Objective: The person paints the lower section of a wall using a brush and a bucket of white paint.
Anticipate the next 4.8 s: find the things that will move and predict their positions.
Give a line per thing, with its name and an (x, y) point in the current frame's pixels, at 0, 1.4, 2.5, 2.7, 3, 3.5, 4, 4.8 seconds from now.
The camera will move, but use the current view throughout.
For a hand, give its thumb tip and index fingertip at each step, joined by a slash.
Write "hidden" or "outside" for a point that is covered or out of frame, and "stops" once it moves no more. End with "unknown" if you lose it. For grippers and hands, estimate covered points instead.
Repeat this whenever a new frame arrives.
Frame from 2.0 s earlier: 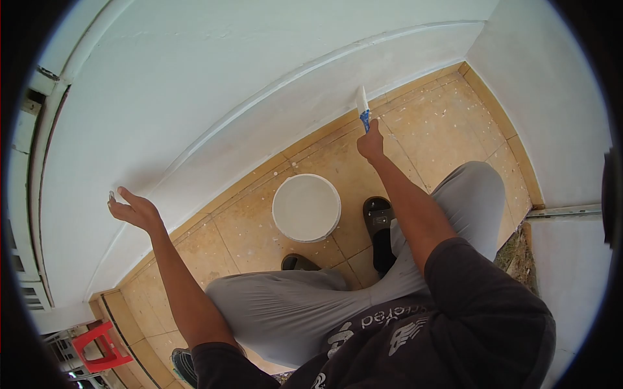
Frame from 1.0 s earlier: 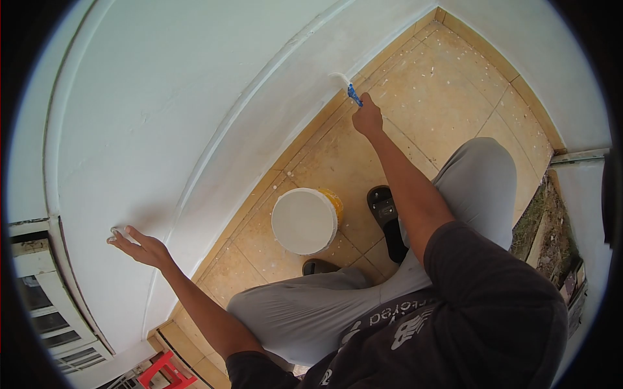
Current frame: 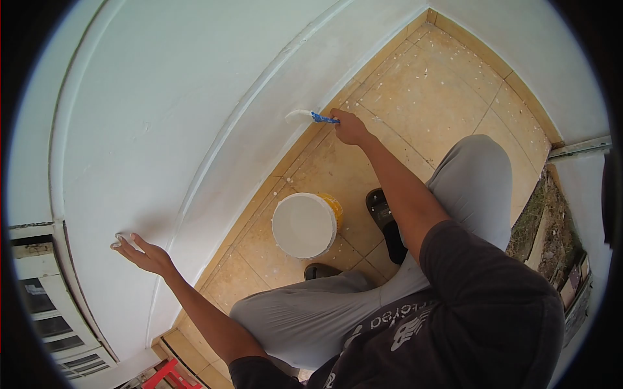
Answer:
blue-handled paintbrush: (316, 118) (291, 127) (216, 248) (223, 211) (267, 158) (222, 216) (238, 244) (304, 226)
left hand: (132, 235)/(118, 235) (134, 242)/(120, 238) (131, 245)/(114, 244) (135, 248)/(118, 243) (138, 247)/(120, 243) (139, 243)/(121, 242) (138, 249)/(123, 245) (268, 215)/(276, 216)
right hand: (337, 124)/(332, 119) (313, 133)/(308, 129) (238, 249)/(231, 245) (243, 216)/(237, 211) (287, 172)/(282, 165) (238, 233)/(233, 227) (256, 242)/(251, 238) (312, 220)/(310, 214)

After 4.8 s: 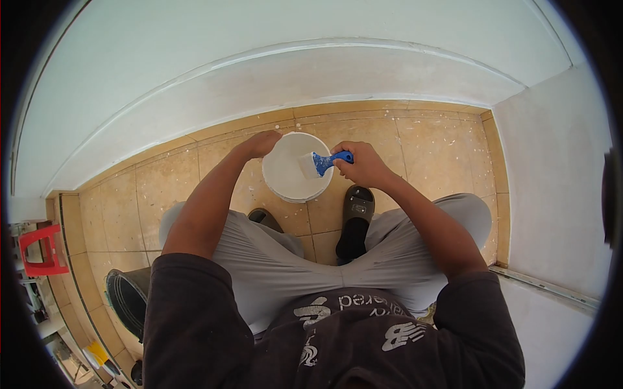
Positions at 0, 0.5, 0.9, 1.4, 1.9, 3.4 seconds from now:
blue-handled paintbrush: (322, 162) (328, 159) (319, 169) (297, 181) (293, 194) (292, 187)
white paint bucket: (297, 167) (297, 168) (299, 183) stops
left hand: (284, 133)/(282, 141) (277, 138)/(279, 153) (270, 165)/(271, 176) (219, 162)/(209, 148) unknown
right hand: (337, 163)/(335, 157) (344, 140)/(343, 148) (321, 156)/(324, 161) (291, 188)/(296, 183) (291, 200)/(293, 194) (292, 190)/(292, 185)

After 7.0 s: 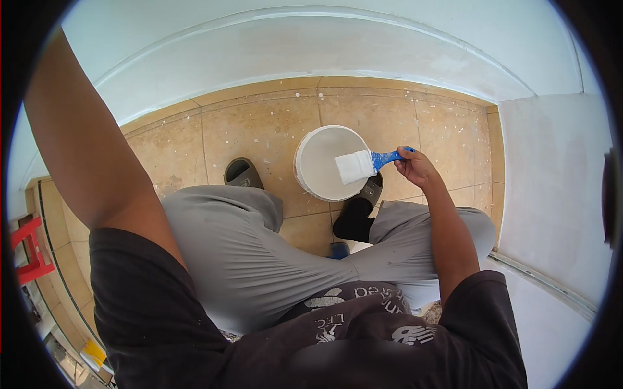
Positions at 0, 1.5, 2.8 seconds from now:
blue-handled paintbrush: (377, 160) (334, 63) (396, 60)
right hand: (399, 148)/(399, 151) (312, 95)/(321, 91) (383, 80)/(389, 84)

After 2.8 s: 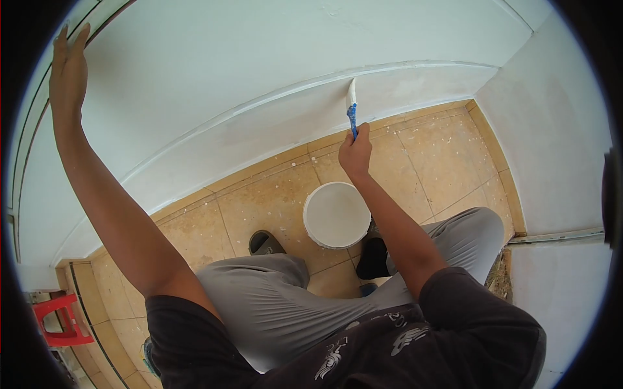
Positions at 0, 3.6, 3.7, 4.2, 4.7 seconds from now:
blue-handled paintbrush: (352, 111) hidden (217, 171) (386, 113) (296, 140)

